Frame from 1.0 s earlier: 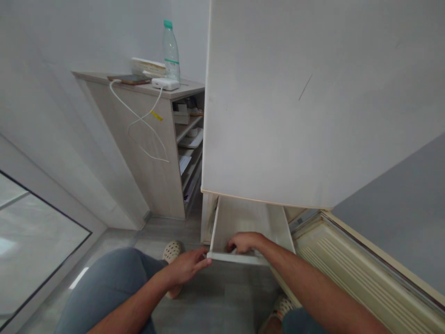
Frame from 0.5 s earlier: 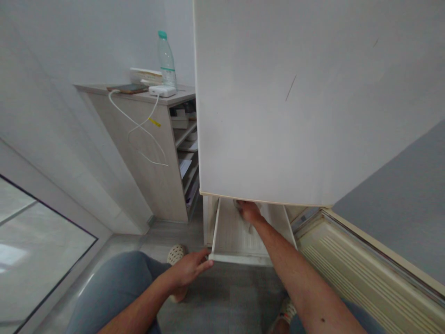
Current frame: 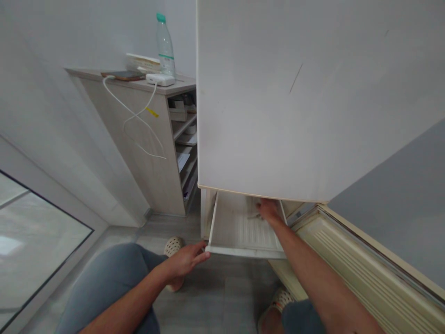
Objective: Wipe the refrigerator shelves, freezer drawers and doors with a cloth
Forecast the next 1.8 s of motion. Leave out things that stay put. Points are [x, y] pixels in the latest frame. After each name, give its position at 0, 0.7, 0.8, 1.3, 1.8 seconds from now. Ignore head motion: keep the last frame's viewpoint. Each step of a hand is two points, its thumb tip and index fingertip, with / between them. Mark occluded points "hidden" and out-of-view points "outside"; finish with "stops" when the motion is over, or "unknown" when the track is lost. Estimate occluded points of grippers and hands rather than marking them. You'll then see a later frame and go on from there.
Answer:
light grey cloth: [256, 211] [262, 223] [258, 205] [261, 244] [245, 249]
white plastic freezer drawer: [245, 225] [245, 226] [245, 225] [247, 225] [254, 225]
left hand: [209, 254]/[208, 256] [209, 254]/[208, 256] [209, 254]/[208, 256] [209, 253]/[207, 257] [224, 267]/[222, 267]
right hand: [257, 207]/[256, 199] [261, 224]/[259, 218] [261, 211]/[259, 201] [266, 250]/[264, 248] [251, 248]/[249, 243]

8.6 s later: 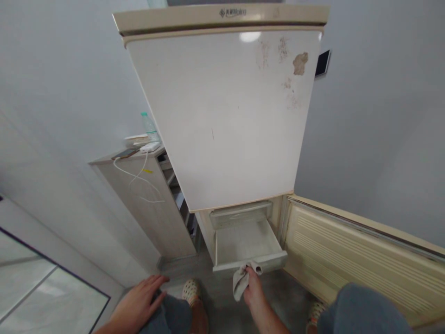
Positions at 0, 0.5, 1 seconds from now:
light grey cloth: [241, 280] [245, 292] [246, 270]
left hand: [164, 291]/[169, 281] [221, 273]/[217, 277] [224, 281]/[222, 280]
right hand: [244, 264]/[247, 266] [248, 275]/[250, 276] [249, 263]/[249, 257]

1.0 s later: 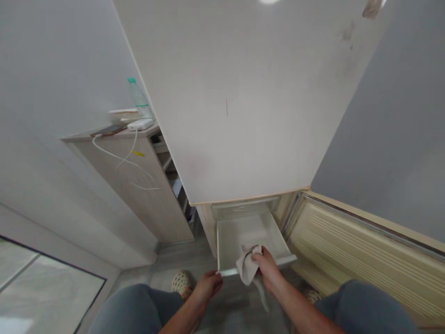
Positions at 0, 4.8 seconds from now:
light grey cloth: [249, 265] [236, 226]
right hand: [252, 259]/[252, 252] [238, 225]/[236, 221]

